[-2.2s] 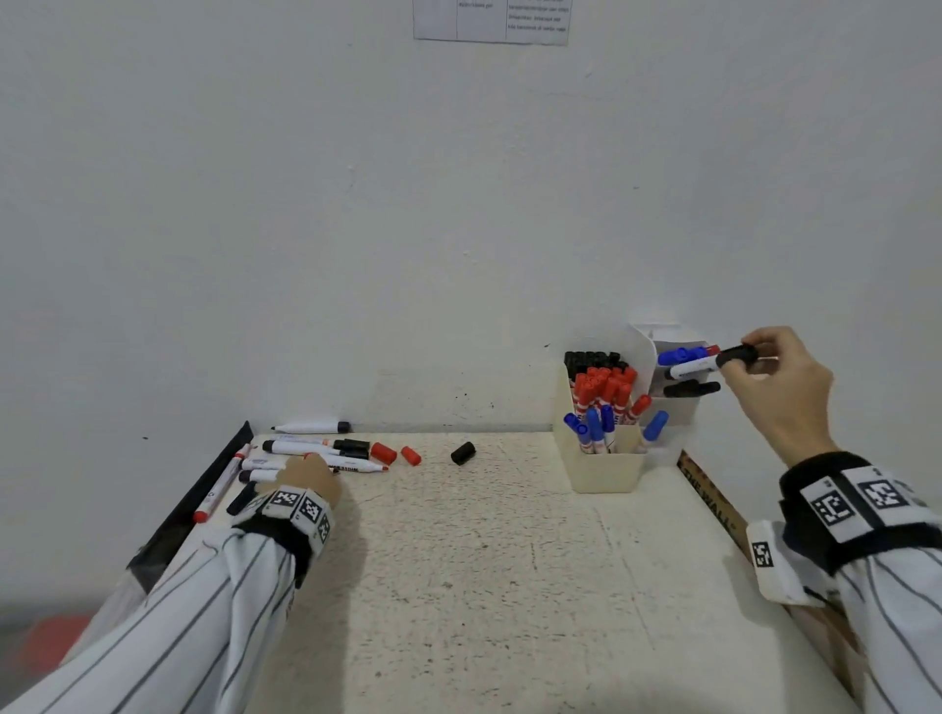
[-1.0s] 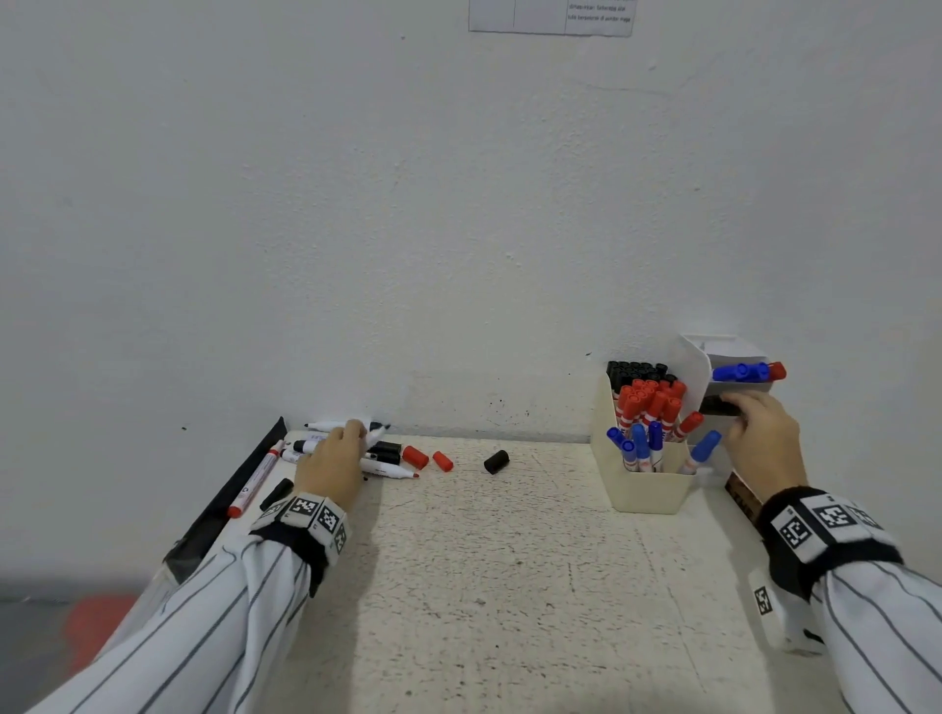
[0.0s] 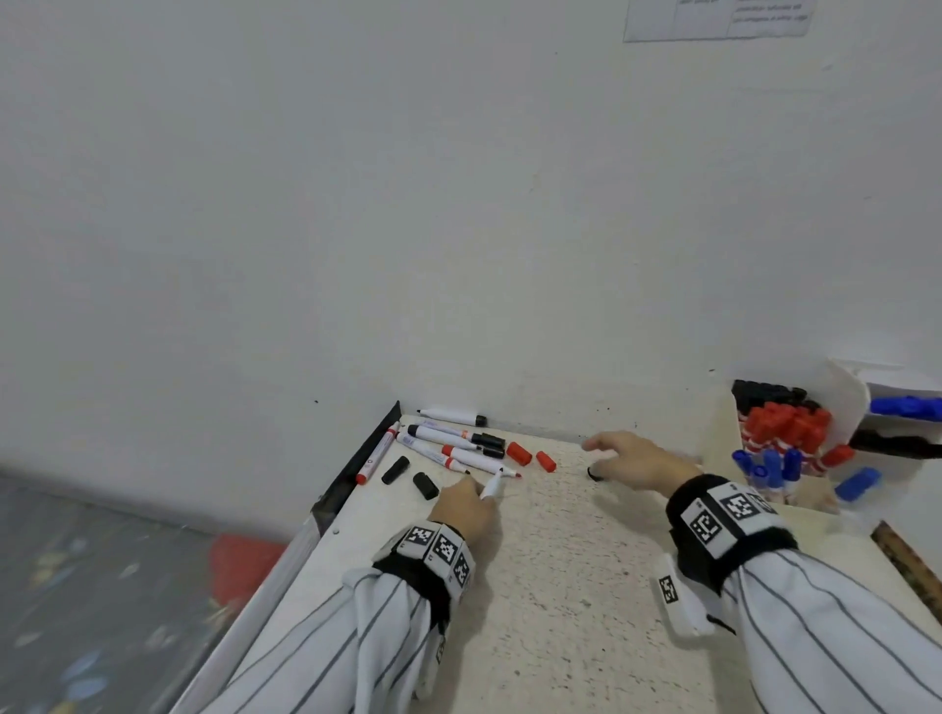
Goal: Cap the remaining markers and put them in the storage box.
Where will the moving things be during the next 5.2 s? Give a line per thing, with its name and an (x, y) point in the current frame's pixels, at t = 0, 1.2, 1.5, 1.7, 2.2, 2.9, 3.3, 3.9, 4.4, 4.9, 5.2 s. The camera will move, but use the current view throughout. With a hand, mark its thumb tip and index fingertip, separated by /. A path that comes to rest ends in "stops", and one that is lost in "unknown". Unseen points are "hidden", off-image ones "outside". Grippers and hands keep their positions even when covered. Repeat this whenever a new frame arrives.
thick white marker with black end: (490, 487) (507, 482) (522, 489) (530, 499) (559, 487) (585, 504) (594, 514) (604, 511) (604, 507) (731, 408) outside
wide black marker cap: (595, 473) (571, 451) (553, 472) (559, 484) (594, 473) (613, 495) (617, 502) (626, 502) (627, 495) (777, 395) outside
left hand: (488, 488)/(481, 491) (510, 482)/(510, 469) (530, 492)/(534, 475) (538, 509)/(541, 485) (564, 484)/(567, 464) (590, 501)/(591, 494) (609, 503)/(597, 533) (621, 502)/(597, 528) (624, 488)/(618, 517) (519, 467)/(507, 466) (467, 474)/(455, 476)
right hand: (593, 464)/(580, 447) (562, 458)/(548, 447) (553, 480)/(540, 461) (554, 470)/(559, 484) (592, 469)/(586, 471) (614, 470)/(619, 492) (627, 488)/(631, 501) (636, 484)/(637, 499) (634, 468)/(641, 488) (776, 384)/(785, 381) outside

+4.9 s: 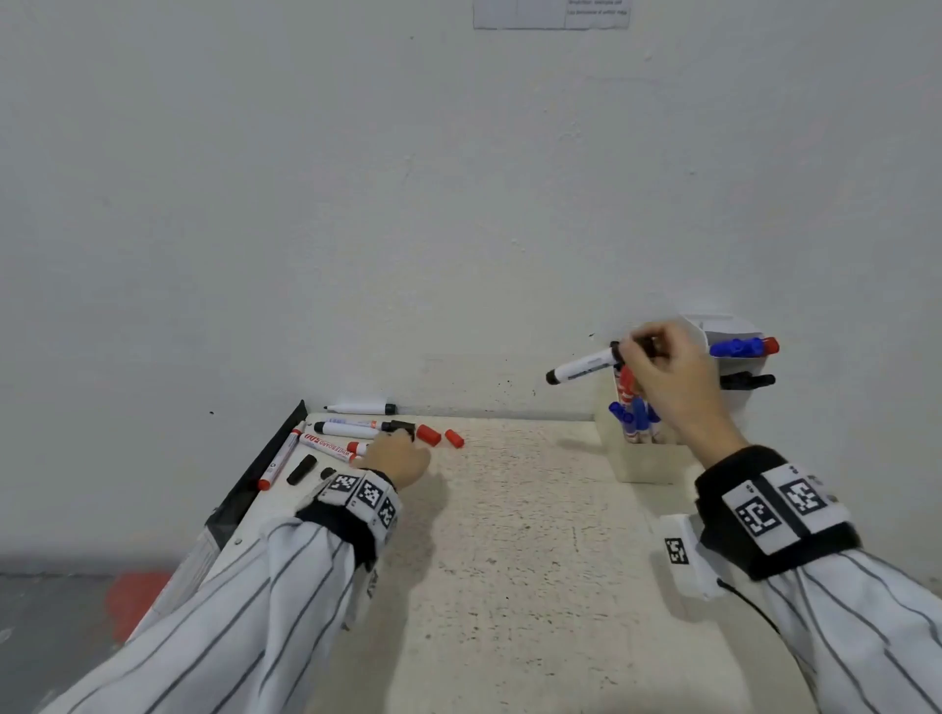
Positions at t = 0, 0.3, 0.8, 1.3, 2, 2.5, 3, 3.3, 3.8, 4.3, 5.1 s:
thick white marker with black end: (589, 364) (762, 346) (740, 402) (718, 411) hidden hidden hidden hidden hidden hidden (703, 407)
wide black marker cap: (633, 349) (811, 327) (773, 405) (741, 414) hidden hidden hidden hidden hidden hidden (722, 408)
slim white marker with red band and black tip: (328, 448) (328, 448) (404, 473) (411, 453) (395, 455) (313, 489) (306, 507) (307, 507) (320, 499) (375, 478) (446, 467)
slim black marker cap: (404, 436) (404, 436) (404, 436) (404, 436) (404, 436) (404, 436) (404, 436) (404, 436) (410, 442) (451, 412) (485, 456)
left hand: (424, 446)/(414, 447) (376, 461)/(367, 465) (391, 462)/(385, 456) (399, 446)/(406, 443) (392, 430)/(393, 453) (314, 456)/(322, 479) (299, 475)/(284, 480) (299, 474)/(284, 481) (328, 466)/(327, 473) (389, 478)/(389, 477) (443, 469)/(453, 465)
right hand: (623, 339)/(630, 335) (800, 319)/(810, 308) (773, 413)/(766, 396) (754, 422)/(744, 408) (733, 368)/(715, 365) (419, 475)/(392, 466) (435, 454)/(427, 445) (421, 443)/(409, 426) (405, 449)/(401, 446) (443, 414)/(437, 407) (492, 459)/(479, 447)

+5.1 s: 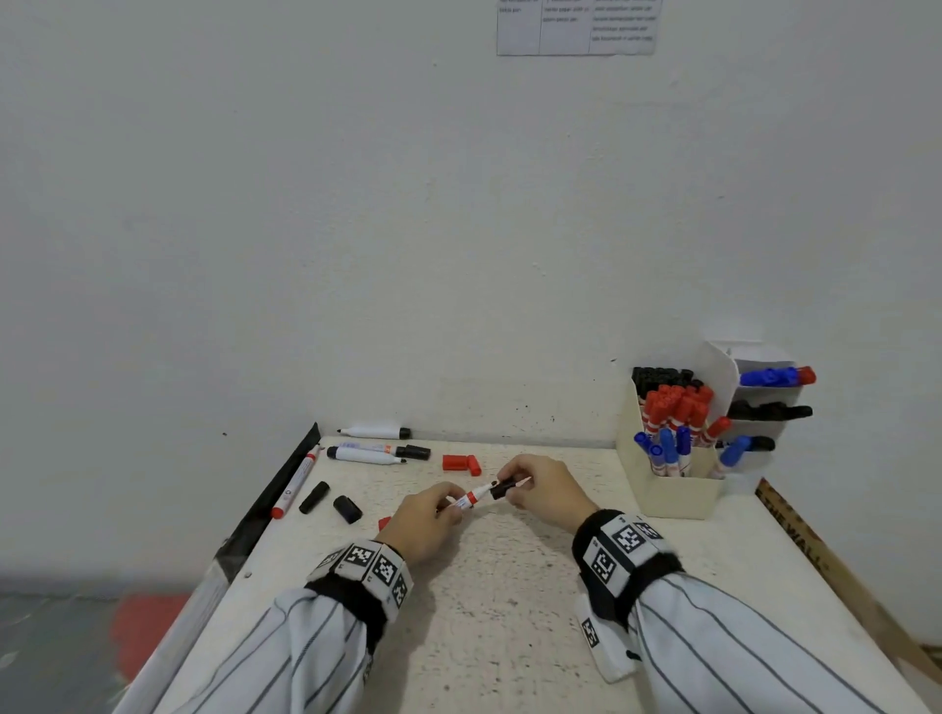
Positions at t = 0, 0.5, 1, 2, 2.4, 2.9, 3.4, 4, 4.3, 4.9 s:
slim white marker with red band and black tip: (465, 502) (461, 504) (460, 507) (491, 480) (596, 381) (703, 349) (695, 358) hidden hidden hidden
slim black marker cap: (503, 487) (492, 487) (484, 486) (516, 459) (630, 346) (720, 313) (704, 323) hidden hidden hidden
thick white marker with red end: (389, 521) (389, 521) (389, 521) (435, 524) (448, 525) (483, 487) (496, 478) stops
left hand: (460, 501)/(470, 496) (467, 503)/(470, 496) (460, 479)/(467, 516) (492, 468)/(500, 501) (458, 508)/(450, 492) (486, 468)/(475, 473) (496, 459)/(487, 470) stops
right hand: (511, 492)/(498, 479) (487, 466)/(495, 494) (479, 461)/(500, 488) (509, 431)/(527, 467) (632, 335)/(624, 336) (726, 311)/(713, 311) (709, 329)/(703, 322) (686, 361)/(684, 361) stops

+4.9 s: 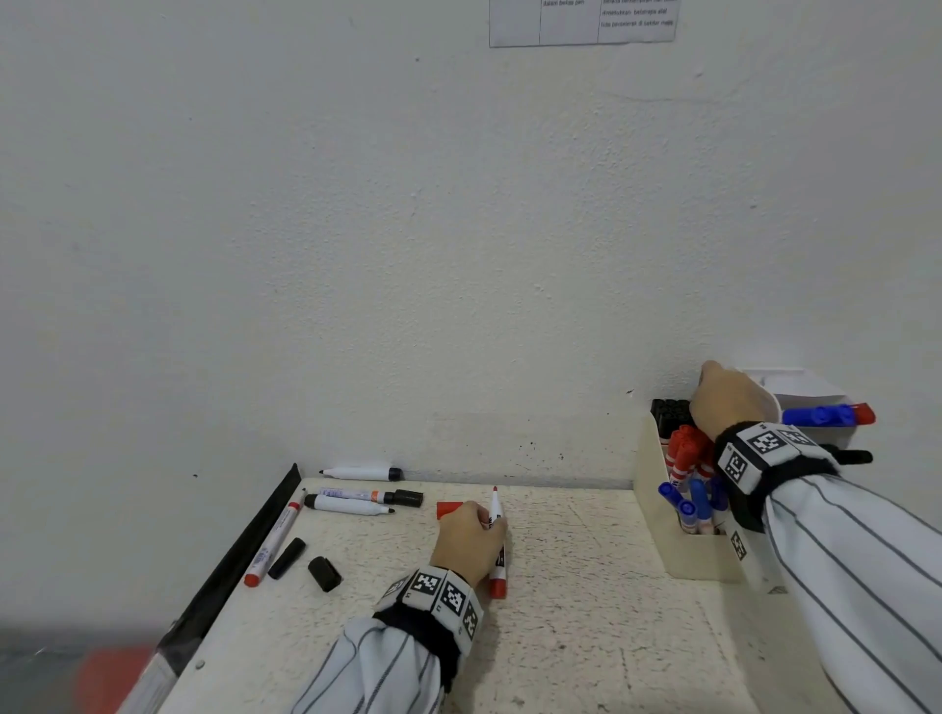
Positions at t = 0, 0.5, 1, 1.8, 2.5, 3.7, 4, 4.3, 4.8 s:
thick white marker with red end: (497, 545) (499, 543) (499, 545) (498, 546) (493, 542) (403, 574) (413, 575) (417, 574) (457, 550)
wide red marker cap: (447, 509) (447, 509) (447, 509) (447, 509) (447, 509) (447, 509) (448, 510) (447, 486) (521, 506)
left hand: (500, 510)/(490, 517) (498, 509)/(490, 516) (501, 511)/(492, 519) (501, 510)/(490, 514) (492, 508)/(487, 514) (407, 540)/(404, 546) (418, 542)/(416, 547) (420, 544)/(417, 549) (464, 545)/(459, 544)
right hand: (709, 392)/(710, 389) (707, 395)/(710, 394) (694, 399)/(711, 398) (706, 400)/(707, 400) (703, 404)/(703, 401) (481, 529)/(450, 508) (463, 543)/(444, 521) (456, 508)/(447, 500) (518, 512)/(520, 504)

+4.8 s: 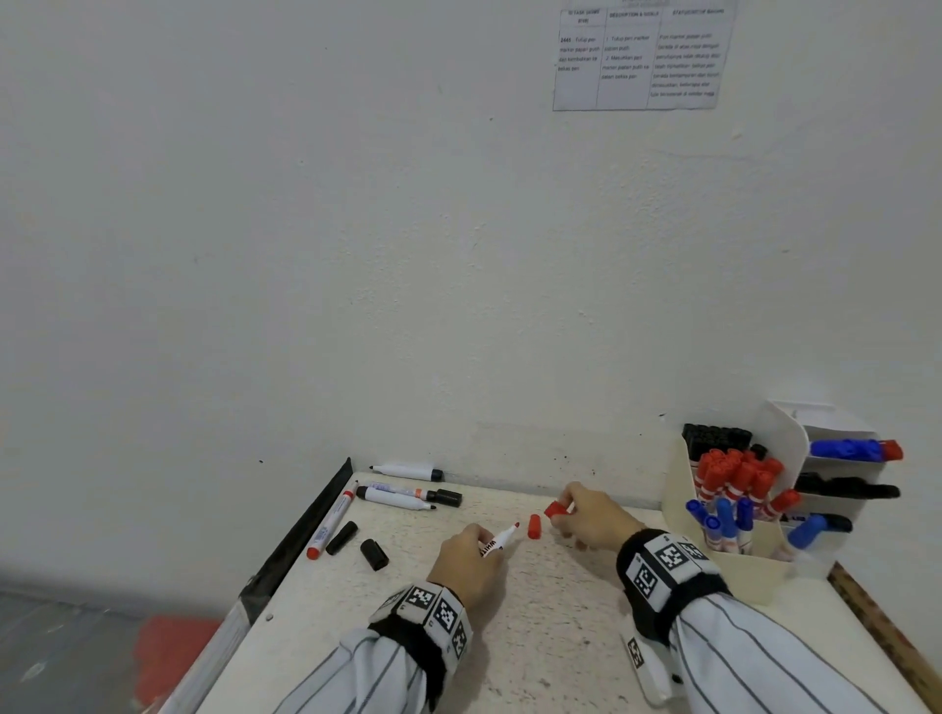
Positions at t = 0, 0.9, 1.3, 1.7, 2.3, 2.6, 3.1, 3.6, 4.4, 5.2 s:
thick white marker with red end: (495, 545) (540, 566) (542, 569) (539, 573) (553, 585) (559, 586) (571, 594) (573, 595) (649, 485) (904, 440)
wide red marker cap: (555, 511) (578, 557) (584, 550) (573, 559) (587, 575) (592, 577) (598, 585) (597, 582) (699, 462) outside
slim white marker with red end: (331, 523) (331, 523) (331, 523) (331, 523) (331, 523) (331, 523) (331, 523) (331, 523) (341, 507) (325, 498)
left hand: (501, 540)/(496, 540) (546, 568)/(549, 556) (548, 585)/(547, 560) (549, 594)/(550, 564) (563, 587)/(559, 588) (572, 586)/(574, 575) (585, 588)/(568, 627) (591, 587)/(581, 630) (353, 535)/(342, 510) (354, 524)/(322, 505)
right hand: (552, 516)/(554, 509) (574, 565)/(551, 548) (575, 552)/(564, 548) (568, 555)/(562, 545) (588, 551)/(588, 563) (591, 542)/(590, 566) (604, 554)/(607, 573) (604, 552)/(608, 569) (694, 456)/(693, 436) outside

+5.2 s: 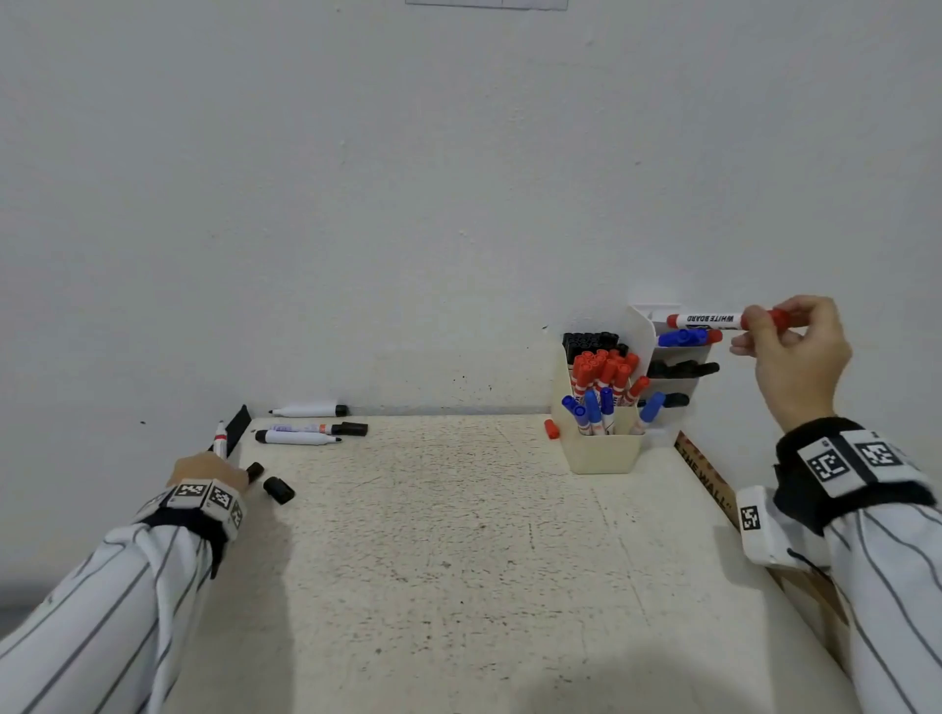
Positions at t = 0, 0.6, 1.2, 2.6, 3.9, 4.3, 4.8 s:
thick white marker with red end: (712, 319) (666, 325) (664, 328) (657, 325) hidden hidden hidden
wide red marker cap: (774, 318) (687, 322) (684, 326) (671, 331) stops
slim white marker with red end: (219, 446) (290, 415) (332, 428) (351, 433) (362, 429) (363, 429) (331, 432)
left hand: (254, 466)/(217, 453) (310, 427)/(301, 457) (342, 441)/(338, 462) (360, 445)/(351, 459) (369, 445)/(359, 460) (367, 446)/(361, 461) (330, 450)/(339, 460)
right hand: (757, 303)/(781, 303) (673, 319)/(689, 308) (675, 356)/(683, 325) (657, 330)/(667, 330) (702, 319)/(705, 321) (705, 329)/(702, 327) (684, 330)/(679, 324)

